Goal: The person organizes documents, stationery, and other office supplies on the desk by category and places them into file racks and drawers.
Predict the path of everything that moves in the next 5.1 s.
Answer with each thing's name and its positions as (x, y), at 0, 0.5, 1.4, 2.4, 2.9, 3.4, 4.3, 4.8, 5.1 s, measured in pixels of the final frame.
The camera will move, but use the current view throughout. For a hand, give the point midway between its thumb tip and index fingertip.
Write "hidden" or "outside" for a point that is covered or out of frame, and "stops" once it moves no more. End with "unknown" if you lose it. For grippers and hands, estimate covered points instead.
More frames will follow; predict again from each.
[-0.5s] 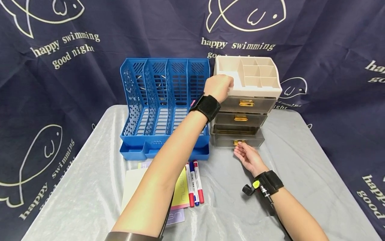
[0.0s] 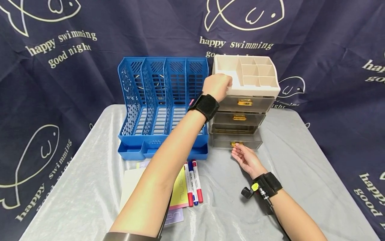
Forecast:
right hand: (235, 146) (236, 149) (238, 154) (217, 165) (198, 177) (196, 181) (192, 181) (194, 182) (197, 181)

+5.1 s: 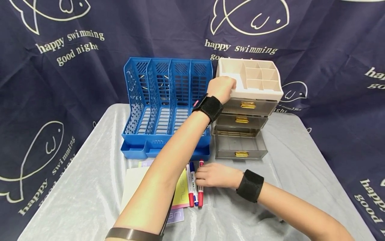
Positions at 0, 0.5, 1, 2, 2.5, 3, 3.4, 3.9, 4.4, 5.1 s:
red-capped marker: (201, 183) (214, 165) (231, 147) (236, 146) stops
right hand: (199, 182) (216, 162) (234, 146) (239, 147) (238, 148) (238, 148) (232, 144) (210, 168) (195, 184) (193, 190)

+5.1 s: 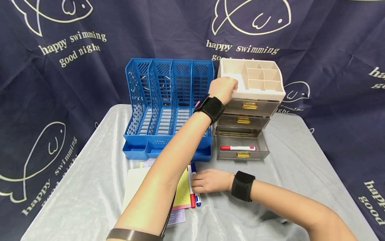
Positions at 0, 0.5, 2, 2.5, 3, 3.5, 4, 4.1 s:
blue-capped marker: (196, 185) (196, 187) (229, 141) (236, 136) (234, 142) (234, 143) stops
right hand: (194, 191) (194, 195) (227, 143) (234, 137) (233, 143) (234, 144) (232, 142) (231, 141)

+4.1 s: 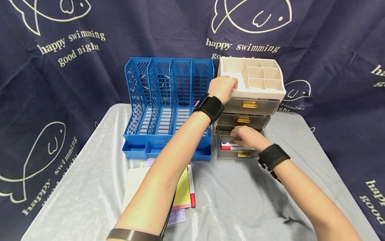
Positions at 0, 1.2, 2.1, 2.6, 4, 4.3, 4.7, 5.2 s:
red-capped marker: (191, 186) (191, 186) (192, 186) (197, 178) (236, 139) (238, 138) (237, 140) (237, 141)
right hand: (232, 140) (189, 183) (189, 183) (196, 173) (238, 139) stops

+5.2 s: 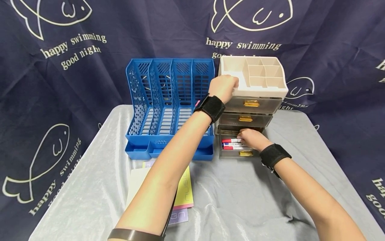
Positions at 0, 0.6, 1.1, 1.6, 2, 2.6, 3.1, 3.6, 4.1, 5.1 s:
gray translucent drawer with gold handle: (241, 148) (241, 148) (241, 148) (244, 146) (244, 145) (243, 144) (240, 137) (238, 135) (238, 132) (237, 131)
right hand: (240, 141) (241, 139) (241, 149) (243, 156) (244, 156) (242, 153) (239, 143) (238, 137) stops

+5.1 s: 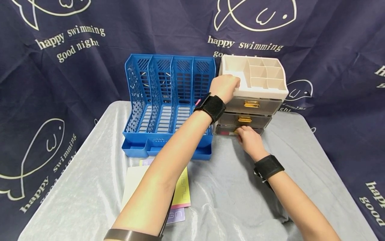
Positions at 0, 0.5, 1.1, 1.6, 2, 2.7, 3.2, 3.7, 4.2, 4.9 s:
yellow notebook with pink spine: (176, 187) (176, 187) (176, 187) (176, 187) (176, 187) (176, 187) (155, 194) (154, 194) (156, 195) (200, 169)
left hand: (234, 87) (235, 87) (220, 84) (172, 111) (145, 142) (131, 170) (131, 176) (132, 176) (133, 172) (140, 151)
right hand: (237, 136) (231, 144) (217, 159) (205, 179) (198, 182) (188, 185) (185, 189) (180, 190) (181, 190) (229, 184)

